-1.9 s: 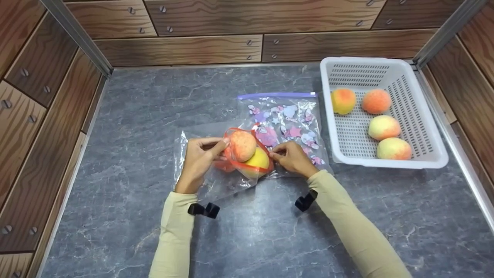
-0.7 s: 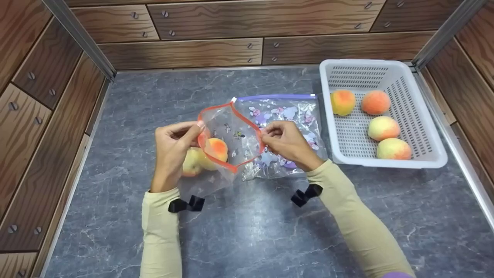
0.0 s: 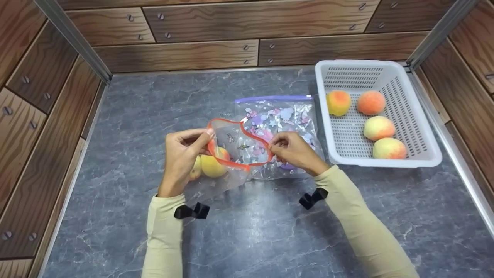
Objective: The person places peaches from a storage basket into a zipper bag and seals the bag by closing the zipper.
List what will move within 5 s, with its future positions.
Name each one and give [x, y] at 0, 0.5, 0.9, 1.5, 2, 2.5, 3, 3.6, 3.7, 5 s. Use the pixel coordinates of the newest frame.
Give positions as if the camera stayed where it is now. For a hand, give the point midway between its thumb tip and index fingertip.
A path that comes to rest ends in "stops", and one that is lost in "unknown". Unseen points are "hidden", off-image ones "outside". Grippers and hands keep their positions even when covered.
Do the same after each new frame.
pale yellow and red peach: [379, 128] [379, 128] [379, 128] [377, 131] [377, 128] [377, 128] [383, 111] [361, 90] [356, 87] [263, 130]
right hand: [276, 152] [309, 114] [364, 89] [375, 123] [376, 133] [378, 132] [387, 115] [367, 95] [360, 93] [277, 135]

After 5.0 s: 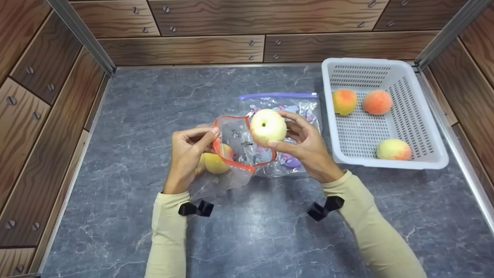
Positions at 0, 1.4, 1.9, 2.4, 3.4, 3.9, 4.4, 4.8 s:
pale yellow and red peach: [268, 127] [241, 163] stops
pale yellow and red peach: [394, 151] [394, 151] [394, 151] [394, 151] [392, 149] [394, 148] [397, 122] [379, 104]
right hand: [281, 133] [297, 122] [344, 93] [377, 107] [387, 149] [393, 149] [393, 123] [380, 106]

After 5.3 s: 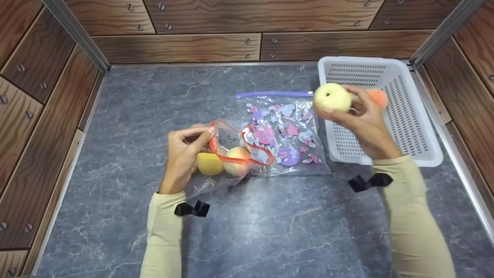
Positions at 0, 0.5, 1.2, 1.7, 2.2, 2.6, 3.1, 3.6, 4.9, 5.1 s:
clear bag with red zipper: [226, 157] [226, 157] [226, 157] [225, 156] [225, 156] [224, 157] [224, 157] [225, 157] [214, 149] [216, 149]
pale yellow and red peach: [237, 161] [237, 161] [237, 161] [237, 161] [237, 161] [237, 161] [237, 161] [237, 161] [236, 149] [238, 141]
pale yellow and red peach: [333, 100] [287, 115] [251, 137] [250, 139] [239, 143] [223, 143] [223, 143] [223, 143] [213, 126] [210, 127]
left hand: [224, 136] [223, 136] [223, 136] [224, 135] [224, 136] [223, 135] [223, 135] [224, 135] [196, 115] [194, 113]
right hand: [335, 107] [297, 121] [263, 140] [260, 142] [260, 140] [270, 135] [264, 159] [250, 167] [242, 142] [247, 133]

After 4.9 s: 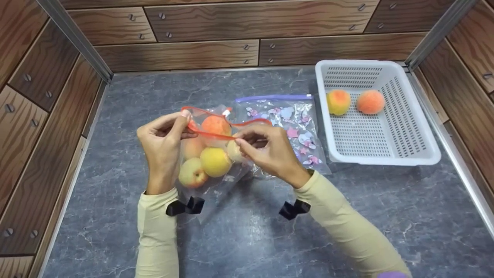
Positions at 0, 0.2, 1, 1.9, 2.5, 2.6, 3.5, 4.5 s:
clear bag with red zipper: [216, 152] [218, 152] [229, 146] [238, 143] [245, 140] [246, 140] [251, 146] [257, 145]
pale yellow and red peach: [238, 151] [240, 143] [239, 121] [232, 123] [240, 122] [241, 123] [242, 136] [249, 134]
pale yellow and red peach: [215, 130] [212, 130] [211, 130] [216, 143] [222, 143] [223, 144] [224, 154] [227, 154]
left hand: [199, 119] [197, 117] [201, 124] [186, 112] [207, 105] [206, 108] [200, 122] [210, 121]
right hand: [244, 145] [248, 136] [261, 115] [275, 115] [295, 113] [300, 113] [321, 114] [292, 97]

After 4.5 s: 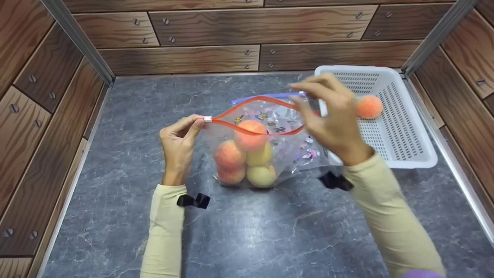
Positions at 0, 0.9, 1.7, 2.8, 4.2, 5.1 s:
left hand: [213, 123] [213, 123] [217, 123] [214, 123] [216, 121] [224, 123]
right hand: [294, 99] [215, 123] [226, 122] [236, 120] [243, 118] [244, 121]

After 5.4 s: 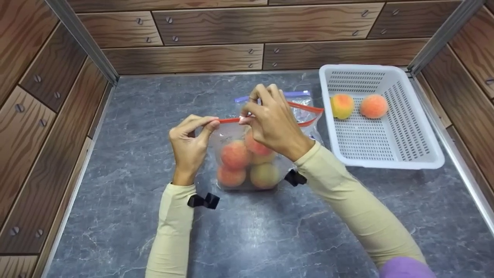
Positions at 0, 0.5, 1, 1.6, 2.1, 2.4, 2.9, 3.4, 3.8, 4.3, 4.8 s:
clear bag with red zipper: [259, 151] [259, 151] [258, 152] [258, 151] [255, 152] [247, 152] [246, 153] [246, 151] [245, 153] [243, 154] [220, 145]
pale yellow and red peach: [257, 141] [258, 143] [260, 147] [268, 150] [282, 150] [274, 148] [273, 150] [271, 147] [271, 151] [270, 154] [245, 143]
pale yellow and red peach: [235, 155] [235, 156] [235, 155] [236, 154] [233, 153] [223, 151] [222, 151] [222, 151] [221, 153] [222, 149] [198, 156]
left hand: [226, 125] [224, 125] [222, 125] [220, 126] [214, 126] [204, 126] [199, 128] [200, 129] [197, 129] [209, 138] [189, 130]
right hand: [248, 123] [250, 122] [252, 122] [258, 122] [268, 122] [290, 119] [307, 123] [297, 127] [295, 129] [291, 129] [266, 114]

